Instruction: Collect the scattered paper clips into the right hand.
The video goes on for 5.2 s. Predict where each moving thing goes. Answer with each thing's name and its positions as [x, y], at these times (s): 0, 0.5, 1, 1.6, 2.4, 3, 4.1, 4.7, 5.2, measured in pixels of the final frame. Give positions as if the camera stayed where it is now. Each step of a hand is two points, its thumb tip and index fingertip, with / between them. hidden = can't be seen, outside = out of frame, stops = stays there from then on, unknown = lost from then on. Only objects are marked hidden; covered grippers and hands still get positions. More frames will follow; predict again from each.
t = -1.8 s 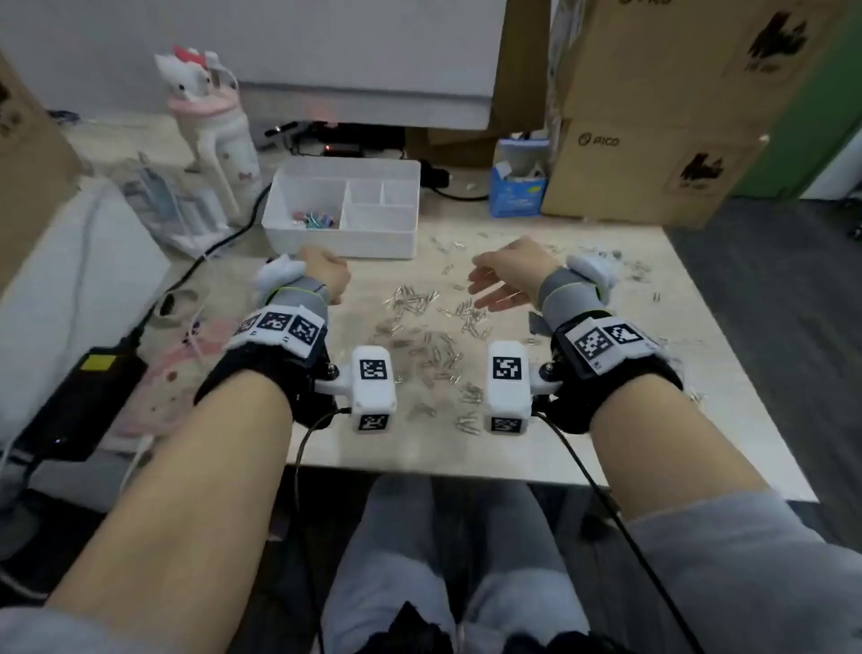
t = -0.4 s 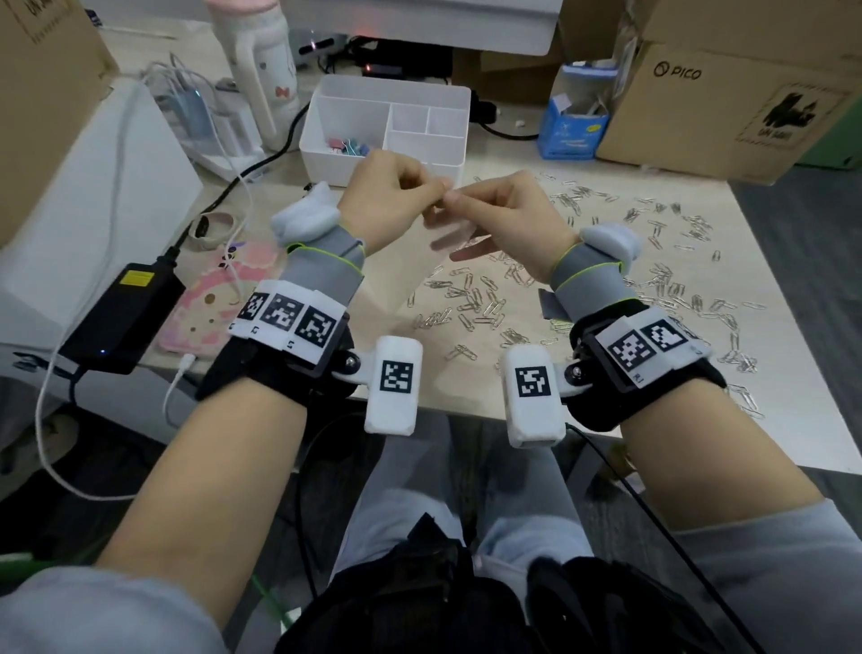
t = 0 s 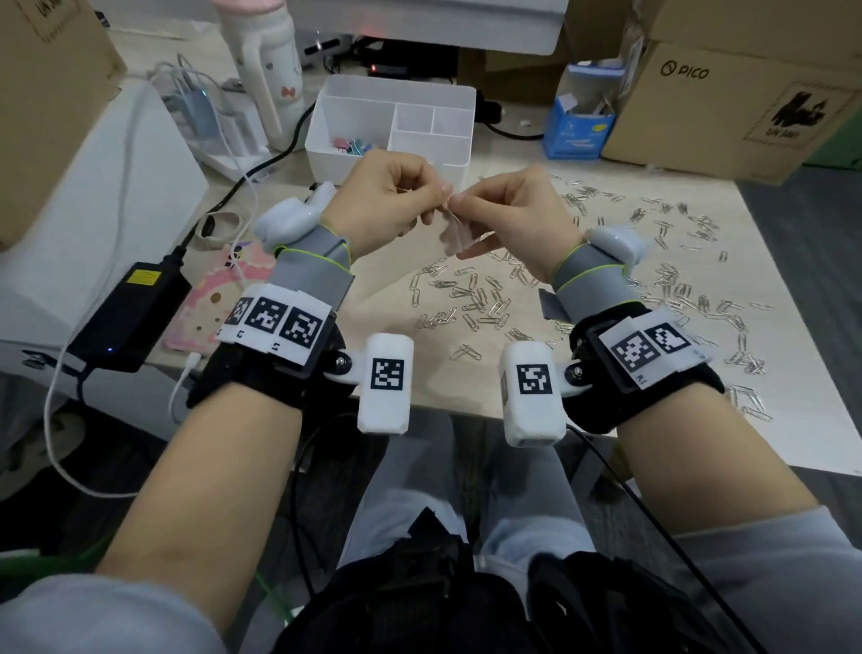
transparent plastic bag: [411, 251] [400, 252] [388, 254] [354, 274] [316, 296] stops
handful of silver paper clips: [467, 297] [467, 297] [467, 297] [467, 297] [467, 297] [504, 311] [552, 293] [566, 303] [582, 325]
left hand: [447, 187]/[441, 207] [425, 204]/[423, 217] [449, 253]/[421, 161] [387, 276]/[371, 237] [502, 269]/[475, 233] [526, 381]/[504, 288] [568, 291]/[565, 282] [472, 292]/[448, 261] [498, 349]/[461, 278]
right hand: [451, 205]/[445, 223] [442, 221]/[448, 227] [431, 233]/[445, 240] [458, 256]/[455, 265] [563, 278]/[557, 273] [579, 299]/[573, 297] [557, 273]/[533, 275] [551, 283]/[538, 273] [564, 305]/[553, 292]

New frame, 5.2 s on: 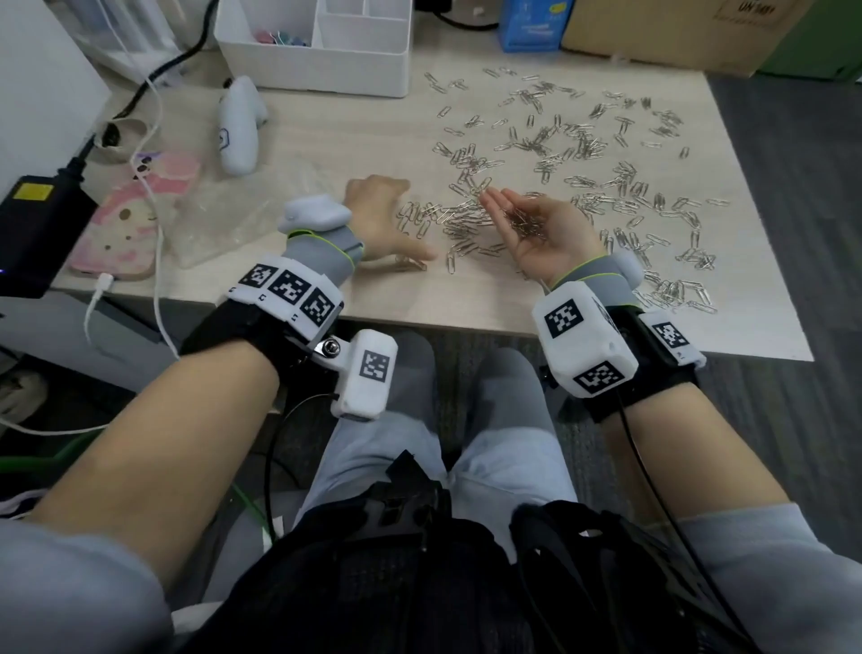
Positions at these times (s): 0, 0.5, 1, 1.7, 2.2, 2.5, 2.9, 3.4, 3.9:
handful of silver paper clips: [527, 225] [544, 230] [568, 203] [580, 208] [576, 219] [534, 200] [536, 148] [552, 137] [566, 155]
left hand: [441, 257]/[402, 185] [462, 237]/[452, 221] [507, 212]/[485, 138] [501, 214]/[494, 199] [498, 190]/[487, 182] [547, 149]/[540, 137] [524, 88]/[537, 69] [470, 104]/[455, 82] [526, 166]/[502, 168]
right hand: [508, 204]/[496, 189] [526, 207]/[514, 193] [555, 187]/[542, 174] [573, 185]/[558, 175] [580, 195]/[556, 188] [547, 171]/[515, 172] [532, 134]/[519, 126] [548, 124]/[540, 118] [560, 142]/[554, 130]

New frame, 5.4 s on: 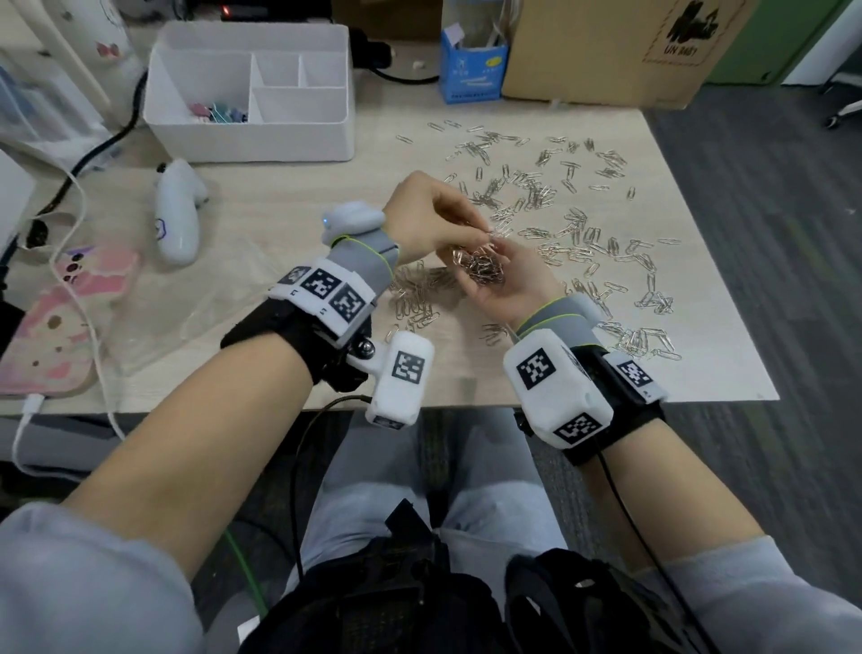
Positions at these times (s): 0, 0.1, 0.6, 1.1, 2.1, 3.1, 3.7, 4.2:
handful of silver paper clips: [480, 264] [478, 264] [480, 258] [495, 265] [490, 254] [535, 279] [526, 272] [462, 254]
left hand: [485, 242]/[487, 229] [491, 247]/[494, 234] [427, 341]/[426, 260] [436, 287]/[429, 276] [458, 200]/[470, 185] [476, 286]/[468, 273] [460, 243]/[457, 247] [457, 216]/[445, 205]
right hand: [484, 238]/[461, 236] [476, 234]/[463, 227] [477, 232]/[462, 224] [493, 242]/[476, 234] [490, 235]/[474, 225] [536, 257]/[520, 247] [529, 256]/[513, 244] [461, 238]/[443, 226]

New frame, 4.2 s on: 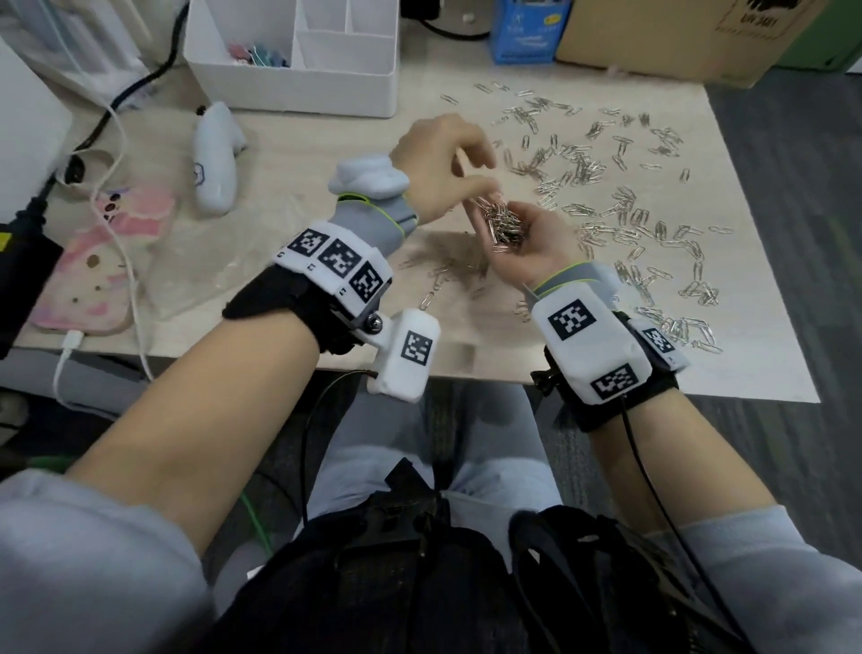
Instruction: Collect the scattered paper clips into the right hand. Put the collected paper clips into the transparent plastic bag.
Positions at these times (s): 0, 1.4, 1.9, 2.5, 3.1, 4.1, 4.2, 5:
transparent plastic bag: [222, 253] [357, 235] [350, 216] [348, 226] [338, 229] [326, 241] [328, 241] [329, 233]
handful of silver paper clips: [502, 224] [405, 199] [368, 208] [364, 213] [354, 217] [354, 228] stops
left hand: [504, 183]/[490, 171] [392, 168]/[377, 191] [368, 163]/[365, 185] [356, 167]/[356, 190] [357, 169]/[355, 200] [326, 217]/[324, 240] stops
right hand: [502, 207]/[487, 192] [402, 164]/[363, 180] [417, 124]/[382, 179] [371, 210]/[393, 225] [371, 246]/[378, 247] [365, 283]/[363, 273] [364, 282]/[360, 267] [344, 310]/[336, 301]

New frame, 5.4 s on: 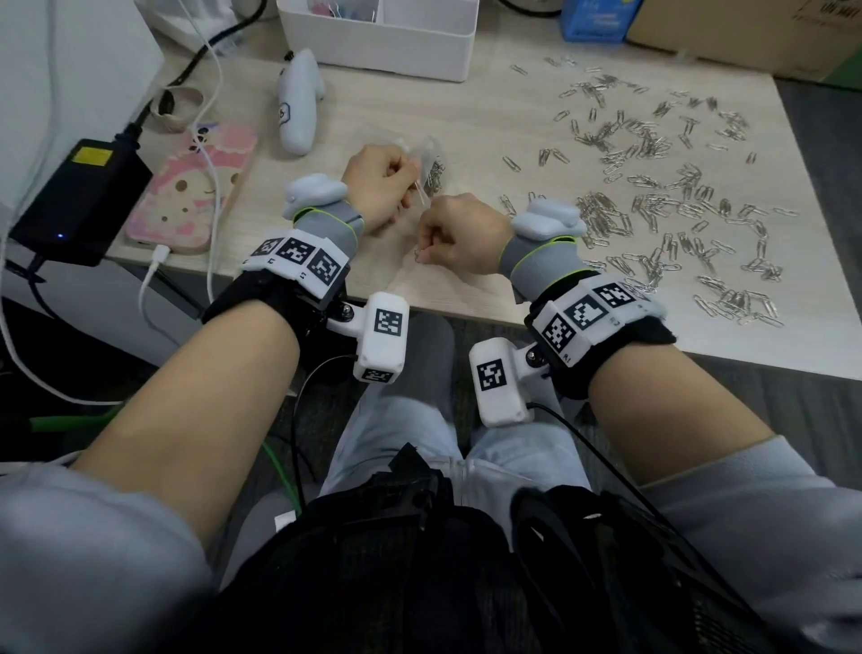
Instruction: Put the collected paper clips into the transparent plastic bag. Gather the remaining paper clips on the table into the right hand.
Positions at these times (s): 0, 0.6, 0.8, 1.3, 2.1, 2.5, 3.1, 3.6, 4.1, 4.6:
transparent plastic bag: [420, 173] [432, 179] [432, 165] [453, 168] [443, 152] stops
handful of silver paper clips: [432, 177] [437, 174] [431, 167] [433, 162] [435, 154] stops
large pile of silver paper clips: [657, 193] [657, 193] [657, 193] [657, 193] [628, 190] [619, 192] [610, 203] [597, 216] [594, 208] [601, 205]
left hand: [417, 160]/[411, 187] [442, 126]/[436, 155] [441, 105]/[438, 134] [486, 96]/[487, 121] [532, 205]/[494, 176] [587, 212]/[546, 171] [523, 267]/[514, 233] [583, 224]/[585, 212] [598, 232]/[583, 223] [614, 259]/[591, 176]
right hand: [420, 253]/[424, 248] [450, 145]/[456, 154] [493, 120]/[475, 124] [581, 163]/[573, 155] [714, 260]/[775, 263] [655, 240]/[690, 234] [645, 293]/[682, 260] [641, 236]/[654, 223] [611, 241]/[630, 234] [617, 232]/[615, 225]

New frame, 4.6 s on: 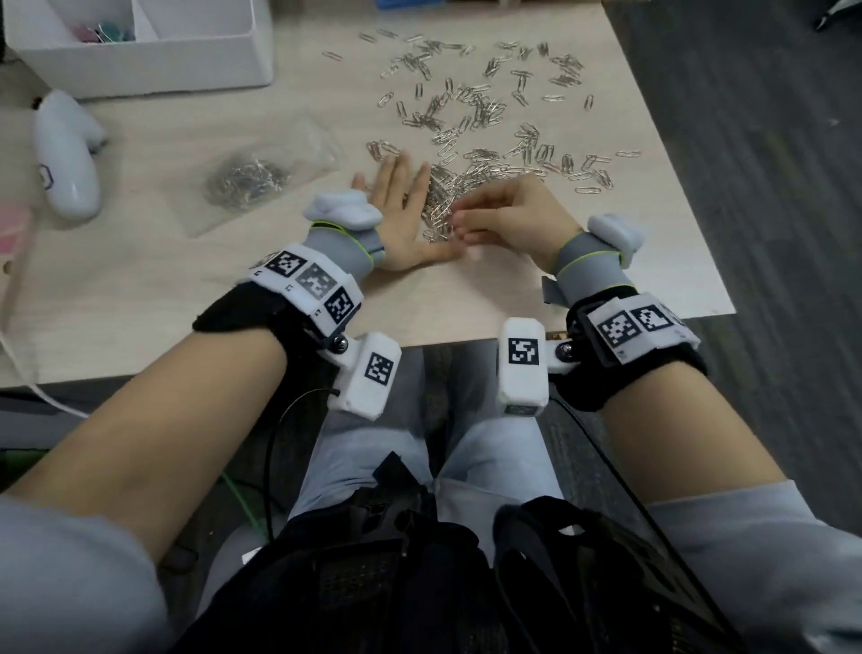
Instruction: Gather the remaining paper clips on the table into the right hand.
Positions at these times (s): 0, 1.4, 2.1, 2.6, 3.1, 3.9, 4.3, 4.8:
large pile of silver paper clips: [469, 178] [463, 161] [462, 159] [456, 172] [465, 158] [465, 166] [476, 168] [480, 172]
left hand: [464, 249]/[424, 163] [466, 216]/[433, 127] [396, 59]/[361, 28] [423, 52]/[401, 24] [460, 73]/[463, 55] [446, 120]/[431, 91] [485, 169]/[460, 110] [492, 174]/[485, 144]
right hand: [455, 222]/[451, 214] [454, 214]/[516, 145] [502, 75]/[551, 57] [486, 56]/[524, 38] [470, 79]/[464, 65] [482, 142]/[471, 120] [518, 136]/[518, 120] [525, 163]/[509, 146]

